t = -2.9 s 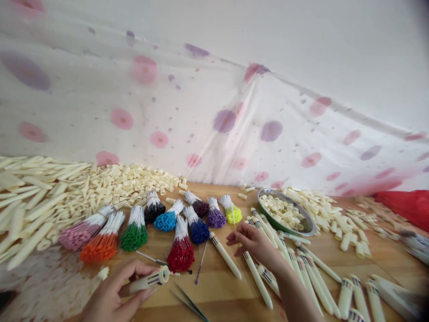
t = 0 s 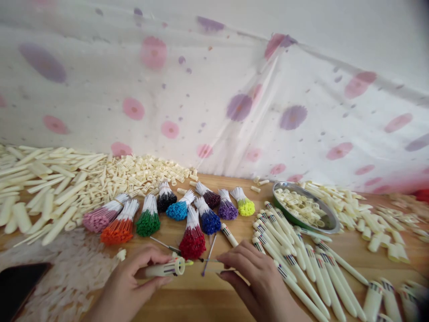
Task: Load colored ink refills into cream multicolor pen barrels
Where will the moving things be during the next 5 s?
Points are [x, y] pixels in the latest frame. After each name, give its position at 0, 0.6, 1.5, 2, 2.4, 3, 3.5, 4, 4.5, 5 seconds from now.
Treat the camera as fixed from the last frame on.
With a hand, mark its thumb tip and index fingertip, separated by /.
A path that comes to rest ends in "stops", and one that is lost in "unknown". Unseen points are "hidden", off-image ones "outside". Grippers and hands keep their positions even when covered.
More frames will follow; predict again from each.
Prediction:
cream multicolor pen barrel: [162, 269] [165, 275] [166, 278] [169, 286] [172, 290] [174, 294] [172, 291] [174, 295] [174, 296] [157, 276]
yellow ink refill: [188, 263] [193, 271] [194, 277] [191, 286] hidden hidden hidden hidden hidden hidden
teal tweezers: [216, 267] [213, 272] [209, 278] [206, 285] [202, 293] [201, 296] [200, 298] [203, 300] [199, 302] [202, 280]
left hand: [167, 271]/[171, 265] [170, 280]/[174, 271] [168, 281]/[172, 275] [171, 293]/[175, 282] [169, 290]/[177, 284] [171, 290]/[181, 286] [172, 293]/[176, 292] [179, 300]/[176, 293] [177, 298]/[176, 295] [167, 275]/[157, 271]
right hand: [224, 269]/[218, 265] [216, 271]/[210, 272] [217, 274]/[212, 279] [215, 281]/[210, 289] [211, 288]/[205, 293] [214, 294]/[207, 296] [211, 294]/[206, 295] [214, 297]/[207, 301] [212, 297]/[204, 302] [208, 285]/[208, 280]

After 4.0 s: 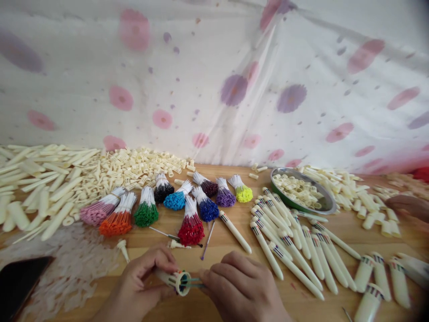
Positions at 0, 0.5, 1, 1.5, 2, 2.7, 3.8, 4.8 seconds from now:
cream multicolor pen barrel: [172, 280] [172, 280] [154, 263] [131, 232] [138, 248] [151, 255] [151, 261] [152, 267]
teal tweezers: [198, 283] [195, 284] [201, 264] [210, 271] [226, 283] stops
cream pen top cap with stem: hidden hidden [175, 246] [168, 247] [165, 242] [134, 280] [129, 284] hidden
left hand: [177, 284]/[173, 278] [175, 282]/[172, 280] [164, 262]/[153, 259] [138, 235]/[131, 231] [145, 252]/[136, 246] [158, 260]/[149, 254] [158, 270]/[154, 257] [163, 269]/[151, 265]
right hand: [208, 280]/[202, 284] [206, 280]/[199, 285] [207, 268]/[207, 264] [184, 252]/[180, 247] [184, 234]/[179, 231] [169, 276]/[155, 269] [165, 273]/[162, 262] [160, 289]/[157, 275]

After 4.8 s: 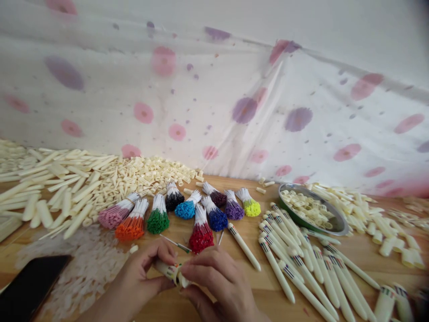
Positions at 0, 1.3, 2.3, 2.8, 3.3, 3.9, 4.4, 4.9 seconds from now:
cream multicolor pen barrel: [169, 271] [169, 271] [171, 274] [179, 270] [174, 264] [180, 270] [183, 276] [184, 262]
cream pen top cap with stem: [183, 277] [188, 275] [193, 275] [191, 268] [195, 259] [194, 264] [205, 249] [202, 250]
left hand: [179, 275]/[169, 269] [178, 278]/[170, 269] [168, 279]/[174, 273] [167, 272]/[180, 272] [170, 270]/[182, 253] [173, 277]/[187, 264] [187, 277]/[195, 290] [176, 268]/[184, 262]
right hand: [185, 289]/[181, 275] [193, 282]/[187, 267] [190, 281]/[204, 284] [195, 246]/[198, 275] [198, 239]/[198, 267] [193, 247]/[197, 272] [206, 229]/[205, 251] [197, 229]/[204, 256]

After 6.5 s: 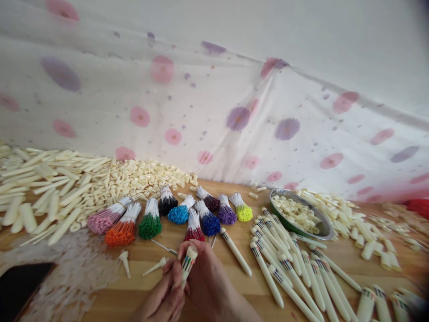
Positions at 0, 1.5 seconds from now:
cream pen top cap with stem: [192, 251] [187, 240]
right hand: [192, 235]/[178, 255] [181, 251]/[172, 243]

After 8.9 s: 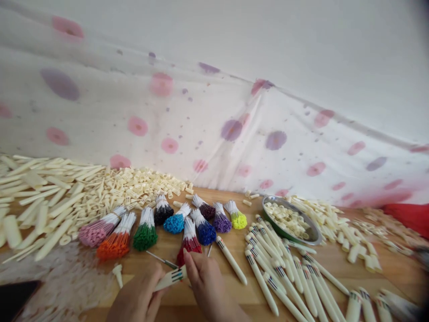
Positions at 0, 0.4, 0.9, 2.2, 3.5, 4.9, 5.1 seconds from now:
cream multicolor pen barrel: [168, 280] [252, 229] hidden hidden hidden hidden hidden
cream pen top cap with stem: [187, 270] [274, 233] hidden hidden hidden hidden hidden
bundle of pink refills: [99, 229] [99, 229] [99, 229] [102, 219] [117, 217] stops
bundle of orange refills: [116, 241] [116, 241] [116, 241] [131, 227] [134, 226] stops
bundle of green refills: [145, 232] [145, 232] [145, 232] [150, 225] stops
bundle of light blue refills: [176, 221] [176, 221] [176, 221] [181, 206] [184, 219] stops
plain cream pen barrel: hidden hidden hidden hidden [73, 262] hidden [110, 298]
left hand: [169, 287]/[168, 293] [160, 275]/[162, 248] outside/[162, 299] [138, 229]/[132, 208] [92, 241]/[96, 244] unknown
right hand: [184, 252]/[187, 277] [273, 223]/[279, 242] [254, 229]/[263, 239] [159, 227]/[161, 215] [161, 277]/[160, 275] unknown

